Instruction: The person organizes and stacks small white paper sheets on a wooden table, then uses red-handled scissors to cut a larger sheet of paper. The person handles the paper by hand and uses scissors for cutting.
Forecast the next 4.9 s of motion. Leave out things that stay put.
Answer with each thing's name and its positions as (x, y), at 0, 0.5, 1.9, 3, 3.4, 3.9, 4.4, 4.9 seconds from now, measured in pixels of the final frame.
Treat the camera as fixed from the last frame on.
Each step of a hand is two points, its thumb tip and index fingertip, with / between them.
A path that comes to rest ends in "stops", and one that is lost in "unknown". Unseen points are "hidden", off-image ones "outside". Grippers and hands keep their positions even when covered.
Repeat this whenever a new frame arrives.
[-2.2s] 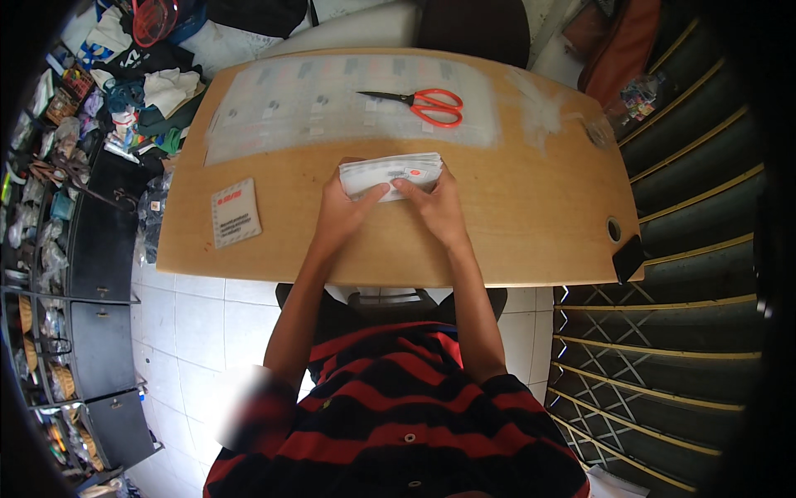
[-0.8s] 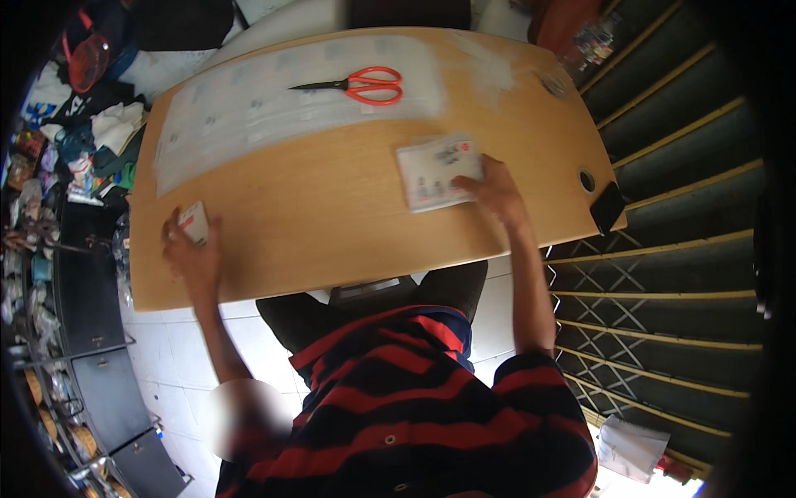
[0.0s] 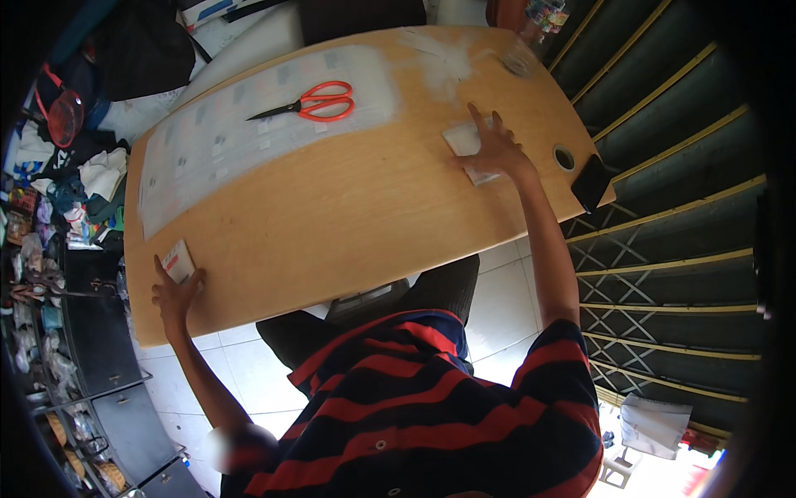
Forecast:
stack of small white sheets with stamp and icons: (479, 151) (474, 154) (533, 122) stops
stack of small white sheets with red logo and text: (179, 265) (180, 268) (495, 165) stops
red-handled scissors: (302, 106) (302, 106) (302, 106) (345, 98) (384, 105) (418, 93) (389, 98) (364, 109)
left hand: (200, 275)/(154, 256) (199, 280)/(157, 259) (467, 181)/(467, 125) (263, 139)/(260, 132) (260, 143)/(256, 143) (329, 112)/(327, 96) (290, 99)/(294, 83) (48, 270)/(57, 231)
right hand: (455, 165)/(474, 106) (472, 176)/(470, 112) (507, 173)/(528, 145) (355, 125)/(356, 127) (382, 107)/(380, 128) (415, 92)/(402, 109) (375, 101)/(384, 116) (350, 123)/(371, 125)

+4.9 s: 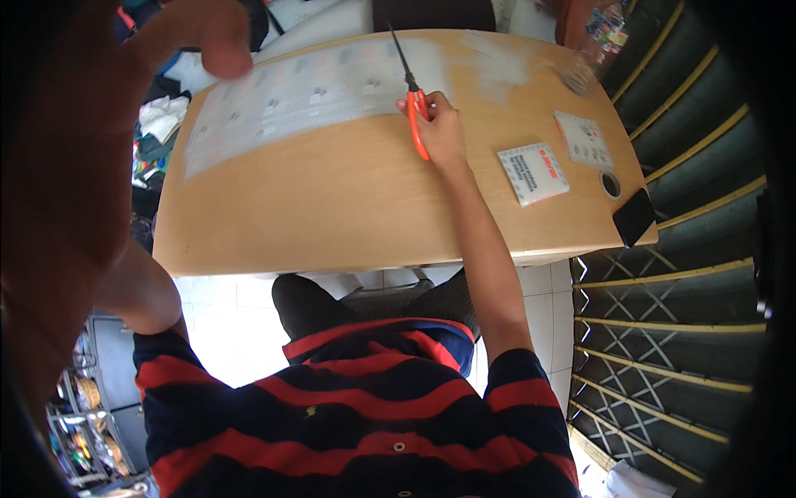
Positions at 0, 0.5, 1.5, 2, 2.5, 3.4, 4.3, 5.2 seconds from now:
large translucent printed sheet: (305, 95) (305, 95) (305, 95) (305, 95) (305, 93) (304, 97) (307, 94) (104, 200)
left hand: (82, 138)/(100, 117) (68, 189)/(74, 186) outside (314, 105)/(322, 92) (356, 102)/(354, 92) (361, 99)/(356, 93) (359, 99)/(359, 98) unknown
right hand: (397, 103)/(419, 111) (385, 113)/(414, 113) (397, 114)/(428, 110) (407, 105)/(434, 103) (411, 104)/(435, 104) (414, 111)/(434, 107) (415, 112)/(433, 108) (403, 102)/(424, 111)

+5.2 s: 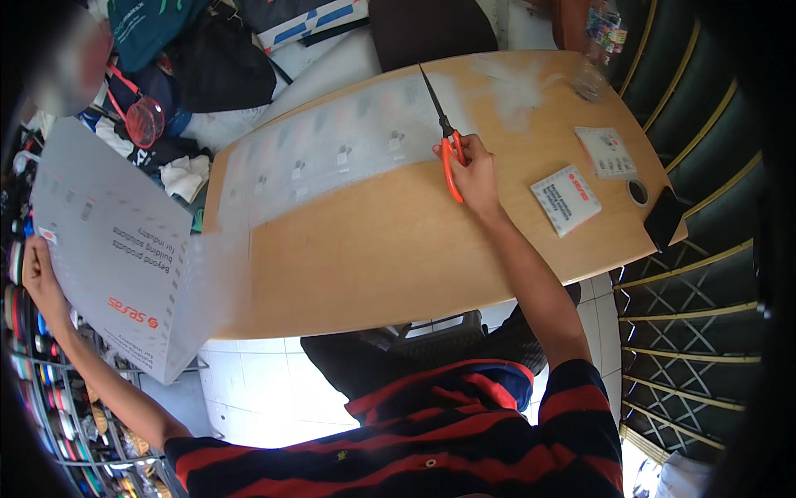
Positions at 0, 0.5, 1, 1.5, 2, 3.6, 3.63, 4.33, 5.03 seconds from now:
red-handled scissors: (449, 134) (445, 135) (460, 133) (437, 162) (458, 155) (497, 340) (496, 341) (484, 347) (485, 337)
large translucent printed sheet: (143, 268) (291, 248) (360, 252) (343, 266) (335, 270) (328, 276) (329, 275) (340, 272) (343, 274)
left hand: (44, 240)/(49, 234) (351, 150)/(347, 152) (415, 164)/(406, 160) (391, 191)/(385, 188) (410, 176)/(404, 176) (412, 174)/(407, 172) stops
right hand: (433, 148)/(454, 152) (448, 137)/(440, 154) (445, 142)/(461, 148) (437, 189)/(447, 174) (447, 174)/(460, 176) (487, 358)/(493, 357) (486, 358)/(492, 358) (465, 372)/(488, 368) (465, 357)/(489, 360)

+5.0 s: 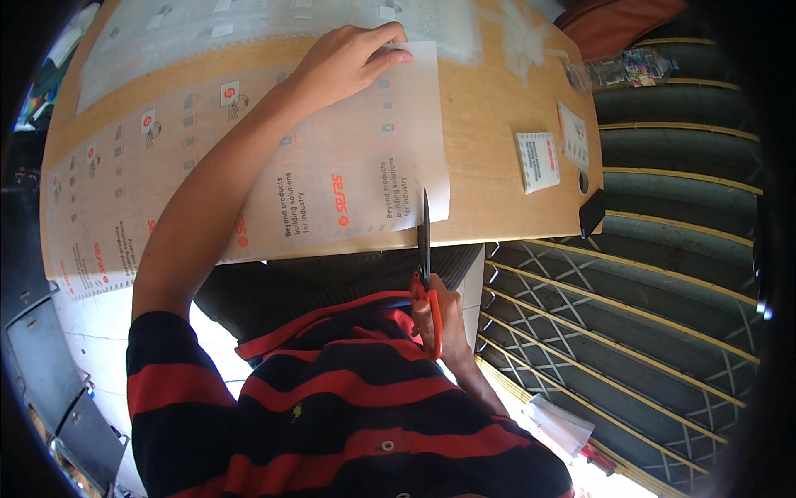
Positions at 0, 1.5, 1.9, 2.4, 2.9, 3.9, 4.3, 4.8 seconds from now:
red-handled scissors: (425, 276) (427, 255) (430, 250) (427, 255) (423, 267) (445, 262) (445, 254) (447, 244)
large translucent printed sheet: (243, 168) (240, 170) (240, 170) (242, 174) (251, 208) stops
left hand: (405, 58)/(392, 49) (407, 62)/(395, 54) (409, 60)/(397, 53) (423, 74)/(408, 64) (409, 103)/(398, 90) (417, 101)/(404, 97) stops
right hand: (410, 301)/(420, 300) (430, 277)/(423, 289) (430, 271)/(426, 284) (425, 276)/(421, 290) (407, 285)/(420, 292) (440, 281)/(438, 288) (440, 280)/(441, 281) (441, 276)/(449, 277)

